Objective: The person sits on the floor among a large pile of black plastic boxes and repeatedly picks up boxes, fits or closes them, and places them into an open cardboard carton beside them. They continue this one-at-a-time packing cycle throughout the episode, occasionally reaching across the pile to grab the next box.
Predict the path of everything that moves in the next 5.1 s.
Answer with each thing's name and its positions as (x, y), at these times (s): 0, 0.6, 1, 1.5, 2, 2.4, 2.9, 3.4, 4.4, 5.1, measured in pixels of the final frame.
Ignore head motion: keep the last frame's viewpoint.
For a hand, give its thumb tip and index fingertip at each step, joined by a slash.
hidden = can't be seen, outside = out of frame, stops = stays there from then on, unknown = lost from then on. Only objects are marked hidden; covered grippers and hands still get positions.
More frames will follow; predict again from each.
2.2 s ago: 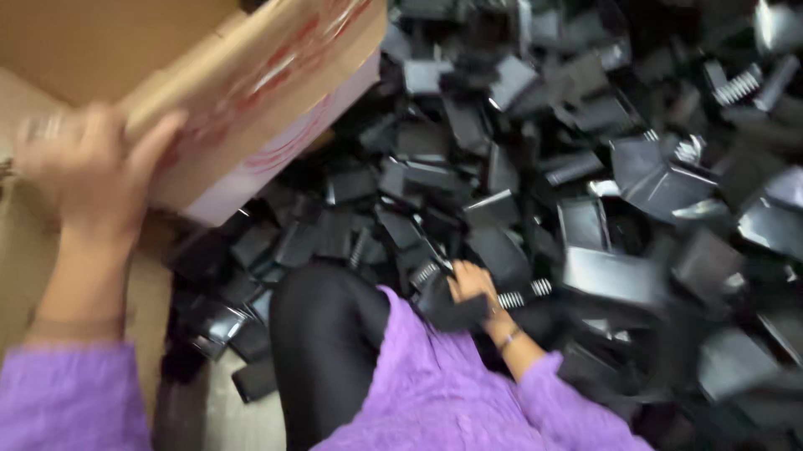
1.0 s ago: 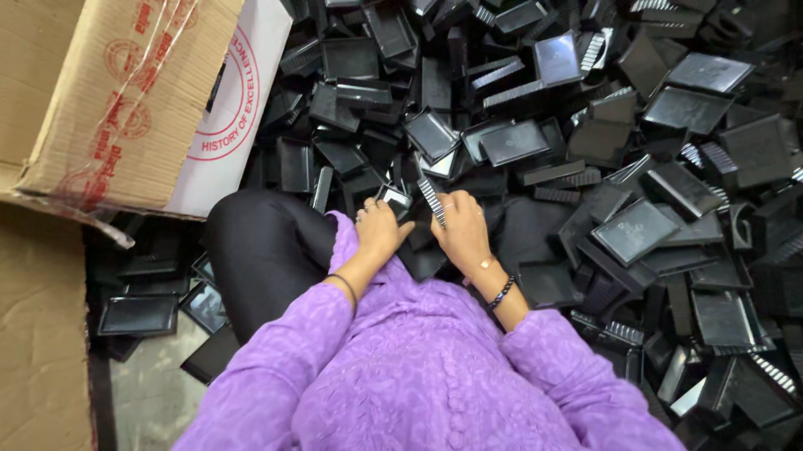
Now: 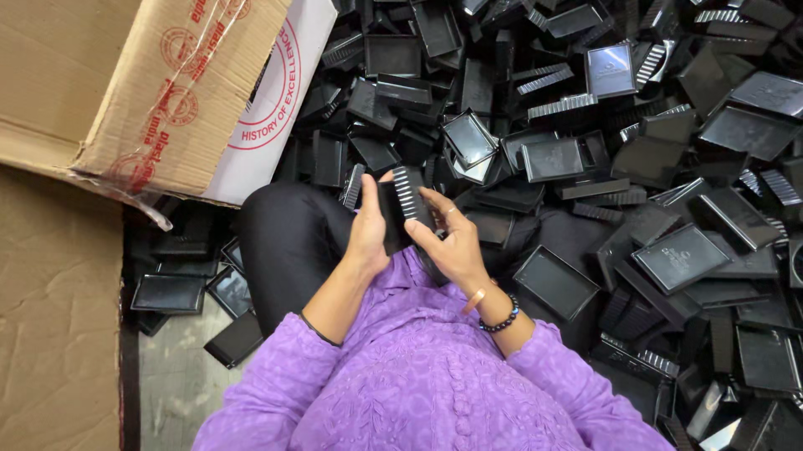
black ribbed plastic box half: (412, 200) (404, 219) (35, 4) hidden hidden hidden hidden hidden hidden hidden
black plastic box half: (391, 213) (398, 229) (42, 15) hidden hidden hidden hidden hidden hidden hidden
black plastic box half: hidden hidden hidden hidden hidden (350, 152) (392, 210) (391, 217) hidden hidden
black plastic box half: hidden hidden hidden hidden hidden (390, 233) (410, 213) (398, 223) hidden hidden
black plastic box half: hidden hidden hidden hidden hidden hidden (366, 158) (366, 158) (366, 158) (347, 187)
left hand: (362, 177)/(398, 173) (361, 180)/(385, 193) (96, 12)/(1, 9) (367, 190)/(357, 179) (378, 184)/(344, 160) (376, 155)/(335, 130) (361, 178)/(397, 161) (386, 207)/(389, 185) (398, 204)/(427, 164) (322, 149)/(339, 153)
right hand: (410, 227)/(422, 192) (409, 252)/(423, 229) (446, 145)/(464, 125) (474, 156)/(484, 132) (381, 267)/(372, 231) (384, 280)/(398, 221) (400, 249)/(416, 206) (408, 240)/(410, 209) (487, 163)/(516, 136) (464, 166)/(488, 143)

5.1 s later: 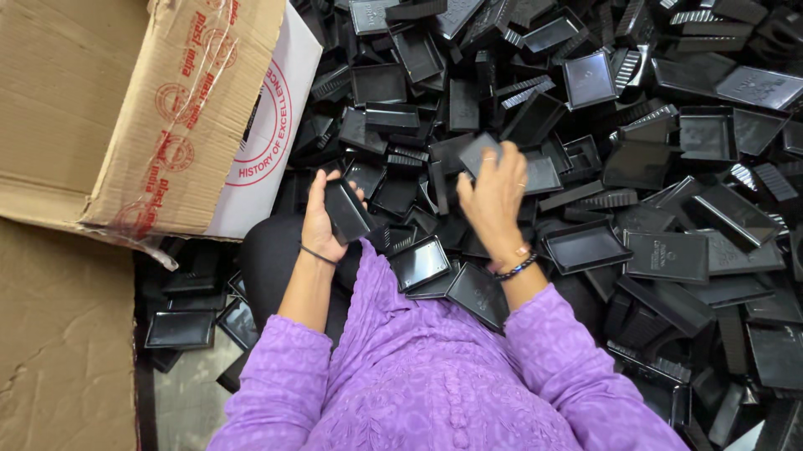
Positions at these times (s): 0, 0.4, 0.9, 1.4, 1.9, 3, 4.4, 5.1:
black plastic box half: (346, 209) (372, 239) (389, 225) (369, 233) (72, 90) hidden hidden hidden
black plastic box half: (481, 157) (436, 172) (404, 221) (377, 237) (81, 87) hidden hidden hidden
black plastic box half: hidden hidden hidden hidden (362, 181) (411, 189) (395, 240) hidden
black plastic box half: hidden (466, 138) (466, 138) (466, 138) (462, 130) (507, 182) (401, 237) hidden
left hand: (321, 174)/(338, 177) (365, 200)/(369, 197) (344, 191)/(385, 172) (383, 225)/(369, 191) (200, 84)/(103, 59) (397, 180)/(400, 170) (353, 201)/(376, 220) (406, 183)/(383, 155)
right hand: (458, 179)/(479, 155) (430, 194)/(447, 187) (401, 249)/(410, 212) (396, 252)/(398, 223) (444, 146)/(462, 134) (503, 221)/(521, 175) (407, 269)/(414, 243) (473, 223)/(474, 201)

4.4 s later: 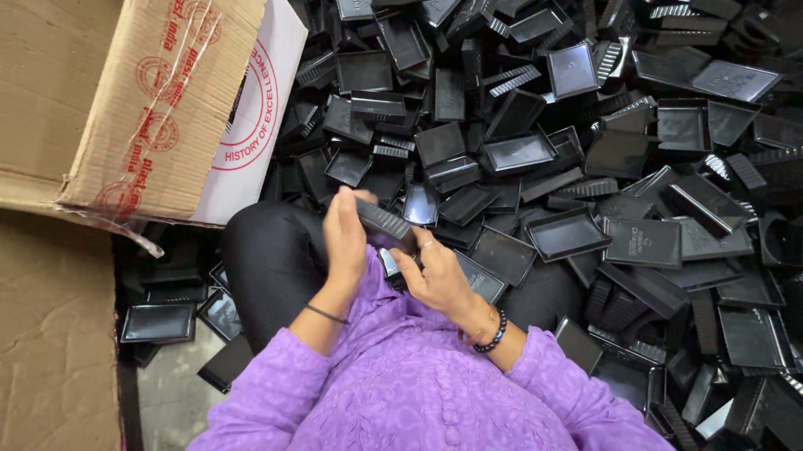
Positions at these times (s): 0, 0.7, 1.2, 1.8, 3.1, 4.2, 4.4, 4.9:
black plastic box half: (393, 148) (393, 148) (370, 146) (394, 204) (388, 205) (405, 195) (375, 220) (327, 236)
black plastic box half: hidden (454, 216) (459, 222) (410, 219) (395, 208) (430, 206) (421, 211) (400, 183)
left hand: (338, 186)/(361, 207) (393, 171)/(369, 142) (385, 143)/(339, 127) (368, 179)/(406, 188) (392, 211)/(393, 200) (415, 191)/(407, 175) (348, 183)/(350, 172) (320, 218)/(311, 207)
right hand: (392, 256)/(399, 230) (459, 211)/(460, 189) (458, 243)/(473, 205) (405, 243)/(415, 207) (410, 235)/(415, 201) (420, 232)/(439, 191) (422, 232)/(447, 203) (412, 197)/(415, 182)

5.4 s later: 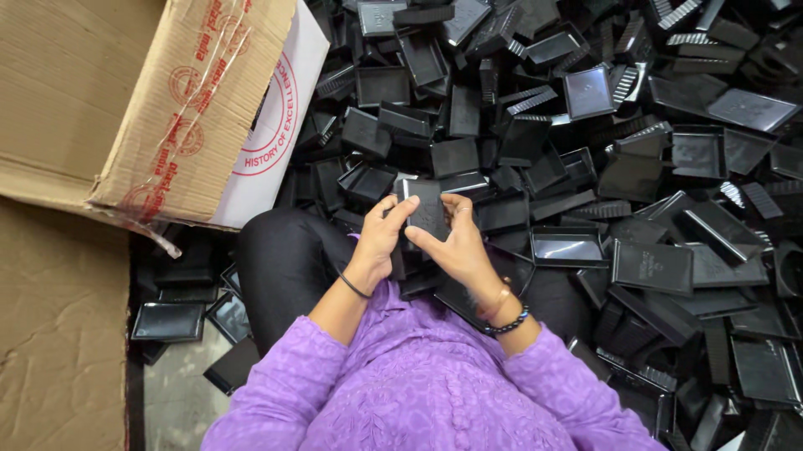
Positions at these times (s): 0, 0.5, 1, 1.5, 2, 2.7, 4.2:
black plastic box half: (399, 244) (388, 238) (257, 187) (322, 186) (357, 186) (116, 114) hidden
black plastic box half: (423, 210) (397, 235) (263, 182) (325, 185) (360, 186) (117, 111) hidden
black plastic box half: hidden (430, 219) (426, 219) (422, 219) (423, 220) (423, 224) (386, 231)
left hand: (408, 197)/(414, 205) (350, 186)/(395, 187) (203, 196)/(184, 160) (316, 147)/(288, 119) (375, 208)/(344, 181) (316, 62)/(276, 33) (389, 228)/(380, 202)
right hand: (415, 227)/(441, 194) (397, 255)/(404, 219) (401, 246)/(405, 212) (433, 246)/(438, 222) (429, 248)/(438, 223) (429, 250)/(438, 227) (399, 251)/(403, 218)

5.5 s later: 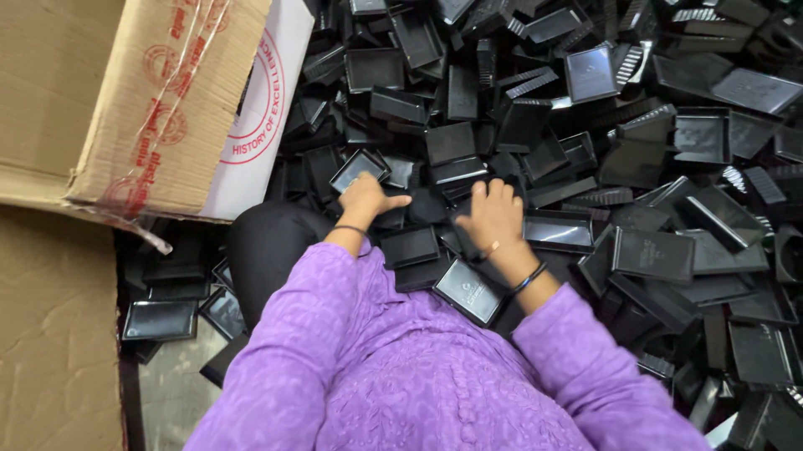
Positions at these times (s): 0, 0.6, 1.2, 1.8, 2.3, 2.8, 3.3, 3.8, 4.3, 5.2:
black plastic box half: hidden (386, 203) (373, 219) (68, 60) hidden hidden hidden hidden hidden hidden
black ribbed plastic box half: hidden (415, 206) (385, 219) (64, 45) hidden hidden hidden hidden hidden hidden
black plastic box half: (359, 172) (359, 172) (359, 172) (359, 172) (369, 168) (352, 171) (372, 177) (367, 186) (68, 66) hidden
black plastic box half: hidden hidden hidden hidden (447, 205) (435, 194) (392, 168) (374, 188) (73, 67) hidden
black plastic box half: hidden hidden hidden hidden hidden hidden hidden hidden (516, 92) (407, 186)
left hand: (410, 201)/(366, 182) (392, 204)/(385, 172) (344, 182)/(381, 179) (54, 77)/(50, 93) (365, 168)/(351, 143) (337, 178)/(353, 146) (335, 155)/(366, 129) (368, 174)/(357, 159) (156, 45)/(62, 7) (372, 180)/(380, 177)
right hand: (460, 223)/(479, 190) (407, 221)/(425, 188) (380, 250)/(395, 205) (425, 179)/(449, 159) (456, 234)/(447, 199) (420, 218)/(449, 187) (393, 206)/(404, 161) (389, 225)/(395, 181) (488, 108)/(524, 63) (416, 207)/(432, 193)

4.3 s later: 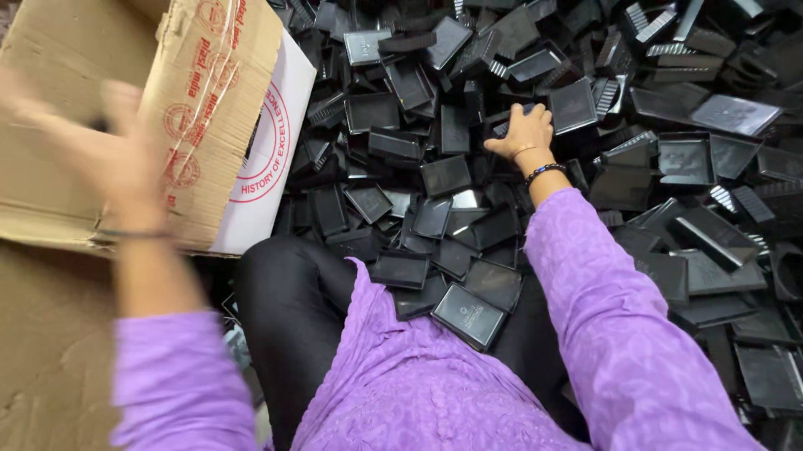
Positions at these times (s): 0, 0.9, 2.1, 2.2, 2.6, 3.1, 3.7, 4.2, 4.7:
black plastic box half: (508, 125) (407, 217) (66, 109) (12, 92) hidden hidden hidden hidden hidden
black plastic box half: hidden (382, 255) (59, 119) (9, 98) hidden hidden hidden hidden hidden
black plastic box half: (395, 145) (395, 145) (395, 145) (395, 145) (400, 147) (391, 242) (390, 247) (369, 242) (54, 93)
black plastic box half: hidden hidden (436, 182) (438, 184) (448, 196) (404, 236) (401, 245) (376, 244) (58, 88)
black plastic box half: hidden hidden hidden hidden hidden (486, 159) (486, 159) (486, 159) (455, 183)
left hand: (176, 102)/(99, 76) (372, 213)/(381, 210) (37, 80)/(31, 94) (107, 82)/outside (397, 148)/(401, 137) (379, 211)/(389, 198) (366, 222)/(394, 201) (376, 231)/(368, 212) (151, 104)/(19, 99)
right hand: (483, 141)/(513, 99) (417, 237)/(431, 223) (444, 185)/(440, 154) (441, 172)/(430, 147) (444, 220)/(463, 174) (405, 239)/(409, 206) (398, 253)/(409, 209) (398, 253)/(396, 230) (452, 158)/(469, 122)

